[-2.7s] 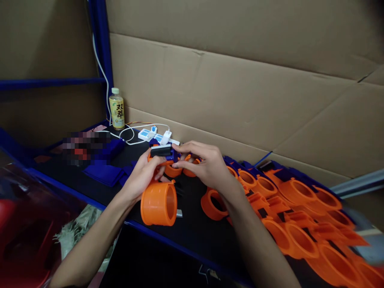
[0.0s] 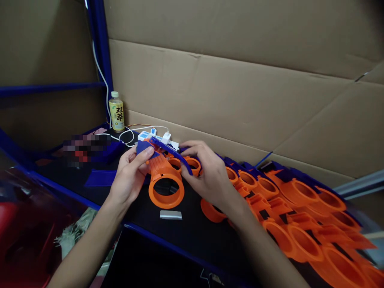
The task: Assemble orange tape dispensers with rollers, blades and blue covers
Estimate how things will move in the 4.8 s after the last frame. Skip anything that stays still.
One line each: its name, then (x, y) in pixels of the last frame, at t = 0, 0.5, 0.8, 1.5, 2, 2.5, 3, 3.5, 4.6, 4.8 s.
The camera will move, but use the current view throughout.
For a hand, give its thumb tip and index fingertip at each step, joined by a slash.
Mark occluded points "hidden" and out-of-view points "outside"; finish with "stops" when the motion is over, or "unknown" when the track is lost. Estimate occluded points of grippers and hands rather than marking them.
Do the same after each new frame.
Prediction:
orange tape dispenser body: (164, 180) (171, 185) (170, 176) (171, 184) (171, 180) (173, 177) (268, 166) (264, 174) (271, 177) (271, 177)
small blue end cap: (144, 149) (158, 155) (151, 150) (159, 163) (164, 190) (151, 155) (251, 146) (250, 158) (258, 160) (258, 160)
long curved blue cover: (174, 154) (178, 164) (182, 160) (181, 171) (188, 187) (178, 162) (266, 152) (263, 162) (268, 165) (268, 165)
left hand: (155, 148)/(156, 143) (168, 155)/(167, 150) (159, 148)/(160, 139) (173, 168)/(167, 146) (177, 196)/(176, 154) (165, 155)/(158, 142) (167, 156)/(166, 147) (174, 161)/(178, 157) (175, 163)/(181, 162) (174, 163)/(180, 161)
right hand: (183, 162)/(181, 155) (175, 164)/(180, 158) (182, 168)/(175, 146) (177, 163)/(176, 154) (177, 172)/(184, 166) (163, 192)/(173, 153) (263, 168)/(272, 151) (265, 176)/(271, 163) (241, 225)/(235, 205) (249, 223)/(242, 217)

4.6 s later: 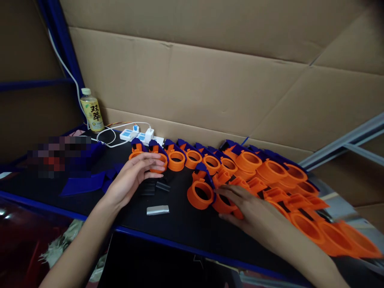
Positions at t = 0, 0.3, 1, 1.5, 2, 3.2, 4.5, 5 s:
orange tape dispenser body: (224, 198) (224, 197) (173, 198) (121, 176) (125, 184) (133, 203) (159, 194) (155, 190)
metal cutter blade: hidden hidden hidden (154, 209) (160, 207) (160, 160) (166, 154) (160, 154)
left hand: (155, 158)/(162, 156) (154, 158)/(161, 155) (169, 167)/(173, 157) (124, 141)/(130, 145) (141, 153)/(144, 151) (160, 165)/(160, 165) (165, 161)/(166, 157) (160, 158)/(162, 156)
right hand: (223, 208)/(218, 190) (230, 204)/(225, 200) (195, 225)/(188, 219) (166, 213)/(156, 207) (162, 208)/(162, 208) (167, 165)/(161, 159) (176, 161)/(180, 156) (172, 166)/(168, 166)

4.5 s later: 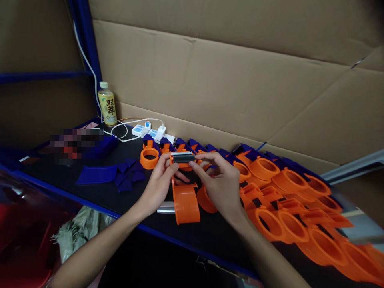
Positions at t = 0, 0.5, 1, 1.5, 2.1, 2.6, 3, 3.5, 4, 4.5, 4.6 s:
orange tape dispenser body: (185, 195) (177, 190) (175, 189) (158, 183) (130, 173) (136, 175) (147, 181) (155, 186) (156, 186) (157, 191) (157, 191)
metal cutter blade: (182, 154) (175, 153) (174, 153) hidden hidden hidden hidden hidden (152, 143) (156, 146) (156, 146)
black roller: (183, 159) (177, 160) (175, 158) (156, 143) (127, 135) (136, 138) (149, 142) (155, 145) (155, 149) (157, 152) (157, 152)
small blue end cap: hidden hidden hidden hidden hidden hidden (168, 142) (169, 146) (170, 147) (173, 149) (174, 150)
left hand: (181, 161)/(180, 156) (175, 157)/(176, 156) (175, 157)/(172, 154) (152, 142)/(161, 145) (126, 127)/(133, 134) (130, 128)/(142, 141) (149, 137)/(152, 142) (153, 139)/(161, 147) (161, 146)/(160, 144) (164, 147)/(164, 147) (164, 148)/(166, 148)
right hand: (192, 162)/(195, 157) (186, 166)/(183, 166) (186, 163)/(182, 163) (183, 159)/(177, 154) (150, 183)/(146, 177) (141, 172)/(141, 179) (172, 141)/(170, 140) (175, 146)/(167, 144) (175, 152)/(169, 151) (175, 156)/(177, 149) (175, 157)/(178, 149)

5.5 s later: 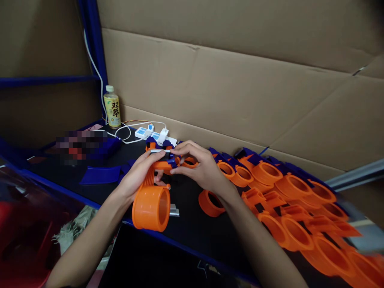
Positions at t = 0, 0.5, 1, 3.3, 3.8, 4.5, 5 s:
orange tape dispenser body: (152, 198) (149, 202) (154, 203) (129, 170) (144, 183) (159, 179) (167, 169)
long curved blue cover: (100, 175) (100, 175) (100, 175) (100, 175) (100, 175) (168, 129) (172, 147)
small blue end cap: (173, 162) (171, 165) (173, 165) (112, 132) (136, 143) (137, 147) (140, 145)
left hand: (166, 152)/(167, 155) (166, 164)/(168, 154) (167, 165)/(170, 151) (115, 126)/(134, 139) (139, 137)/(152, 142) (145, 145)/(157, 143) (150, 140)/(153, 137)
right hand: (171, 170)/(172, 155) (173, 172)/(172, 158) (173, 174)/(177, 159) (124, 179)/(125, 176) unknown

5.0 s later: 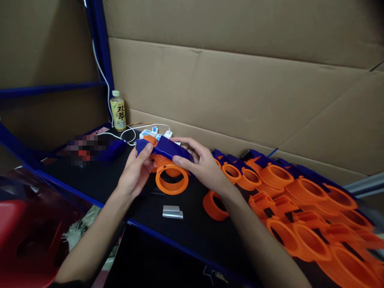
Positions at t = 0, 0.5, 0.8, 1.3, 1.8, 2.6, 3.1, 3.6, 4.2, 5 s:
orange tape dispenser body: (169, 171) (169, 171) (169, 171) (168, 171) (165, 170) (166, 176) (190, 177) (218, 196) (245, 214) (247, 217)
orange tape dispenser body: (278, 230) (278, 230) (278, 230) (278, 230) (278, 230) (278, 230) (278, 230) (278, 230) (278, 230) (263, 214)
long curved blue cover: (174, 150) (170, 150) (170, 150) (168, 150) (177, 165) (173, 162) (189, 156) (220, 177) (247, 196) hidden
small blue end cap: (143, 147) (146, 147) (145, 146) (147, 147) (154, 165) (150, 153) (172, 147) (203, 166) (235, 184) (236, 185)
left hand: (153, 143)/(156, 140) (154, 144)/(155, 142) (154, 142)/(157, 140) (156, 144)/(155, 143) (170, 165)/(164, 145) (164, 152)/(159, 146) (172, 154)/(173, 151) (183, 169)/(188, 166) (189, 181)/(197, 181) (184, 171)/(189, 166)
right hand: (172, 158)/(170, 141) (171, 155)/(168, 143) (172, 155)/(168, 142) (172, 155)/(166, 145) (173, 154)/(174, 150) (169, 158)/(167, 151) (184, 186)/(195, 157) unknown

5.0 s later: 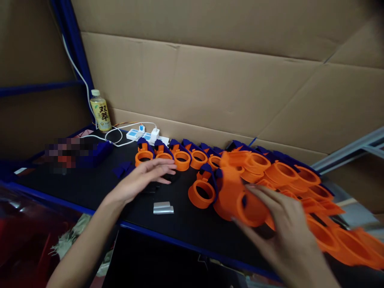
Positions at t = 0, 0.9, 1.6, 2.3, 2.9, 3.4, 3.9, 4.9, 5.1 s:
orange tape dispenser body: (241, 198) (152, 188) (159, 216) (135, 188) (157, 191) (168, 201) (158, 199) (126, 180) (124, 179)
metal cutter blade: hidden (166, 206) (187, 176) (150, 148) (159, 152) (171, 160) (166, 156) hidden hidden
black roller: hidden hidden hidden hidden (192, 161) (172, 165) (166, 162) (130, 142) (131, 142)
left hand: (169, 167)/(175, 162) (156, 150)/(157, 159) (182, 187)/(181, 185) (149, 150)/(157, 150) (163, 158)/(163, 160) (177, 168)/(174, 170) (165, 156)/(165, 162) (128, 138)/(133, 143) (130, 138)/(135, 144)
right hand: (240, 214)/(247, 186) (170, 209)/(166, 212) (192, 179)/(189, 178) (182, 179)/(175, 175) (191, 164)/(188, 157) (179, 168)/(169, 162) (175, 172)/(165, 163) (130, 193)/(126, 192) (129, 190)/(125, 191)

